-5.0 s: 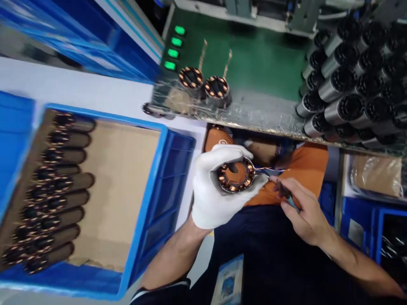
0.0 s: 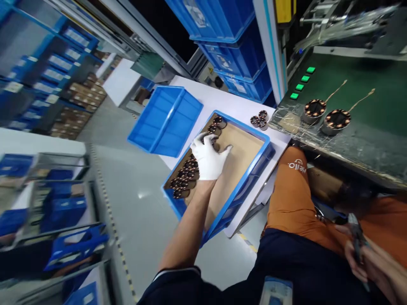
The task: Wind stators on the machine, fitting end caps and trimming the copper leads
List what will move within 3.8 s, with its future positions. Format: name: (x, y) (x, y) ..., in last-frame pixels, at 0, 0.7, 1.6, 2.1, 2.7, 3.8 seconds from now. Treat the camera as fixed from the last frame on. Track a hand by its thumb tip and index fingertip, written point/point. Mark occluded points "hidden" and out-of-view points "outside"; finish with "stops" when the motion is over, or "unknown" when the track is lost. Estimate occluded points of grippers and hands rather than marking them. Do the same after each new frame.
copper-wound stator: (314, 111) (310, 115) (363, 238) (342, 228) (375, 241) (376, 240)
blue-handled wire cutters: (356, 236) (367, 254) (401, 264) (360, 220) outside outside
left hand: (229, 147)/(216, 137) (314, 114)/(304, 118) (393, 271)/(375, 240) (357, 240)/(352, 221) (397, 288)/(401, 262) (398, 273)/(390, 249)
right hand: (356, 238)/(337, 227) (359, 255)/(345, 238) (383, 265)/(371, 238) (358, 221)/(336, 221) (376, 274)/(383, 241) outside/(396, 242)

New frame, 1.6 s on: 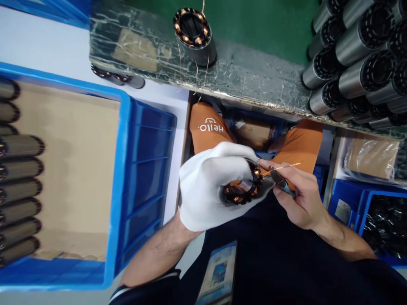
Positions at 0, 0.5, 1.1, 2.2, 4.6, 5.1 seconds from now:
copper-wound stator: (242, 182) (248, 174) (264, 175) (268, 171) outside hidden
blue-handled wire cutters: (281, 181) (263, 158) (300, 172) (299, 183) (281, 165) (269, 175)
left hand: (272, 193)/(253, 177) (264, 176)/(256, 163) (282, 199)/(283, 179) (286, 186)/(280, 172) (28, 119)/(13, 124) (180, 71)/outside
right hand: (274, 188)/(259, 174) (258, 162)/(250, 168) (270, 198)/(268, 171) (309, 180)/(283, 164) (277, 166)/(270, 168) (268, 176)/(259, 167)

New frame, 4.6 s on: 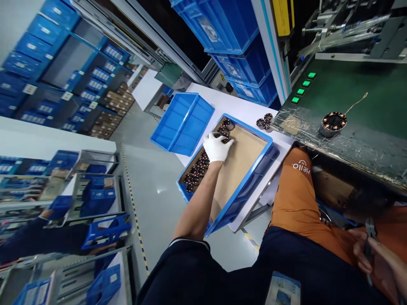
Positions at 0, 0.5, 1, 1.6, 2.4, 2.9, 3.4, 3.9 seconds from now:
copper-wound stator: (333, 124) (333, 124) (338, 187) (341, 231) (352, 224) (354, 239) (358, 239) (369, 247)
blue-handled wire cutters: (370, 241) (350, 243) (380, 247) (396, 262) (400, 225) outside outside outside
left hand: (232, 140)/(228, 140) (312, 138)/(294, 104) (356, 193)/(350, 159) (366, 254)/(371, 217) (333, 238)/(338, 206) (380, 282)/(378, 253) (376, 264)/(367, 243) (377, 265)/(373, 250)
right hand: (364, 239)/(349, 234) (349, 242)/(337, 225) (369, 257)/(357, 224) (368, 265)/(366, 227) (349, 245)/(355, 217) outside/(377, 241) outside/(378, 239) outside/(379, 230)

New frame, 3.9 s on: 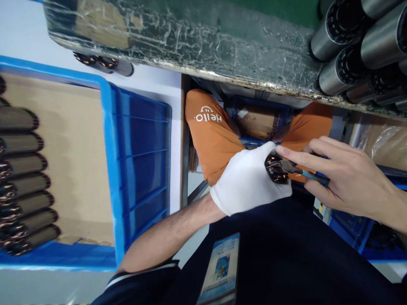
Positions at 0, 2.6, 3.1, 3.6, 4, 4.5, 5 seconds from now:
blue-handled wire cutters: (303, 172) (20, 137) hidden hidden hidden hidden hidden
steel stator core: hidden hidden hidden hidden hidden outside (371, 198)
steel stator core: hidden hidden hidden hidden hidden outside (359, 201)
handful of black plastic end caps: hidden hidden hidden hidden hidden (392, 215) outside
right hand: (305, 171)/(277, 149) (73, 171)/(73, 173) (401, 196)/outside (370, 195)/(380, 194) (373, 199)/(389, 195) (383, 216)/(403, 204) (406, 233)/outside

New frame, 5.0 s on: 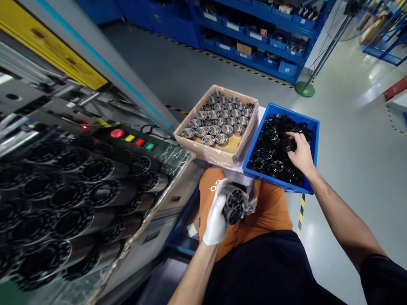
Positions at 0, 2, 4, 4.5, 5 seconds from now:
steel stator core: (236, 198) hidden (190, 217) (230, 214) (223, 221)
steel stator core: (233, 213) hidden (224, 239) (235, 231) (229, 246)
handful of black plastic end caps: (289, 145) (232, 239) (246, 246) (249, 224) (235, 224)
right hand: (289, 147)/(285, 134) (226, 240)/(211, 221) (227, 258)/(219, 221) (240, 228)/(230, 213) (229, 231)/(220, 217)

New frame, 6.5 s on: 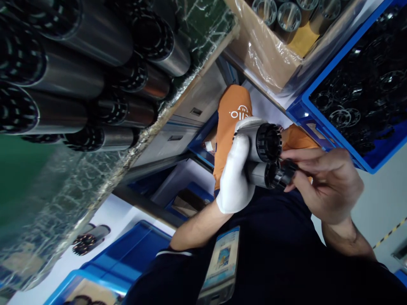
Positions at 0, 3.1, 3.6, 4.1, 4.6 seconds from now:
steel stator core: (258, 141) (14, 120) outside hidden hidden
steel stator core: (262, 175) hidden outside outside outside
left hand: (230, 129)/(266, 124) (54, 125)/outside outside unknown

